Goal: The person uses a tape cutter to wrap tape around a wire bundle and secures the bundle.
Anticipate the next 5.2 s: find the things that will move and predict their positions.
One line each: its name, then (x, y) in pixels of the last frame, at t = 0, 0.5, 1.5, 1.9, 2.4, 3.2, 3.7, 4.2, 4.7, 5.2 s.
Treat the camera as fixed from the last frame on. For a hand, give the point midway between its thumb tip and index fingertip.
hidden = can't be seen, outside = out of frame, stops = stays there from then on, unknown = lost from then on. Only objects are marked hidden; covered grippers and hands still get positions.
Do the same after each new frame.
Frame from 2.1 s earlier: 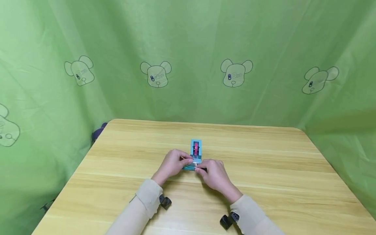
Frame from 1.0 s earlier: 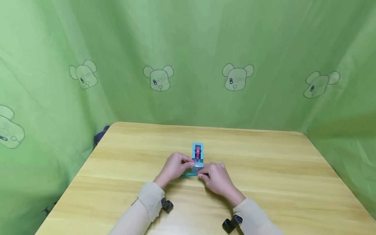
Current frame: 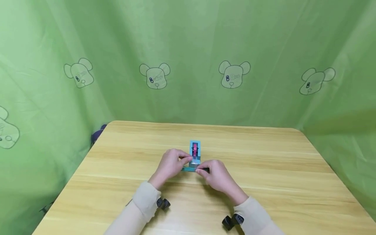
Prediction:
green wire bundle: (193, 170) (194, 168) (198, 162) (199, 162) (201, 163) (202, 166) (202, 167) (201, 166) stops
left hand: (201, 158) (202, 158) (207, 159) (208, 160) (211, 161) stops
right hand: (205, 170) (205, 169) (208, 163) (209, 161) (211, 162) (212, 165) (211, 166) (210, 166) stops

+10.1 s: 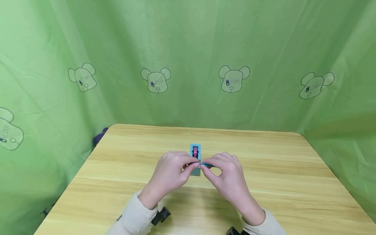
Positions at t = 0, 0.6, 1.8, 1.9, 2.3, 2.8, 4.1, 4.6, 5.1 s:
green wire bundle: (199, 164) (199, 166) (198, 170) (198, 171) (198, 173) (198, 175) (194, 193) (193, 197) (193, 202)
left hand: (209, 163) (208, 165) (200, 169) (199, 169) (198, 171) (197, 172) (193, 190) (192, 196) (192, 201)
right hand: (211, 165) (210, 167) (213, 171) (214, 172) (216, 175) (217, 177) (212, 195) (211, 199) (210, 203)

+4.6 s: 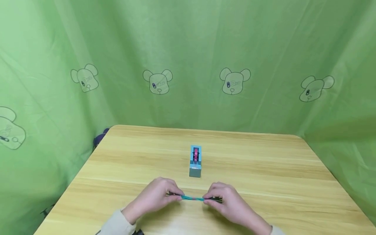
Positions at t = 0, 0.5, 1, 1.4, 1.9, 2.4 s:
green wire bundle: (194, 198) (193, 203) (193, 206) stops
left hand: (192, 197) (192, 202) (192, 204) (191, 206) (190, 207) (194, 202)
right hand: (211, 200) (211, 205) (211, 207) (210, 208) (211, 208) (211, 200)

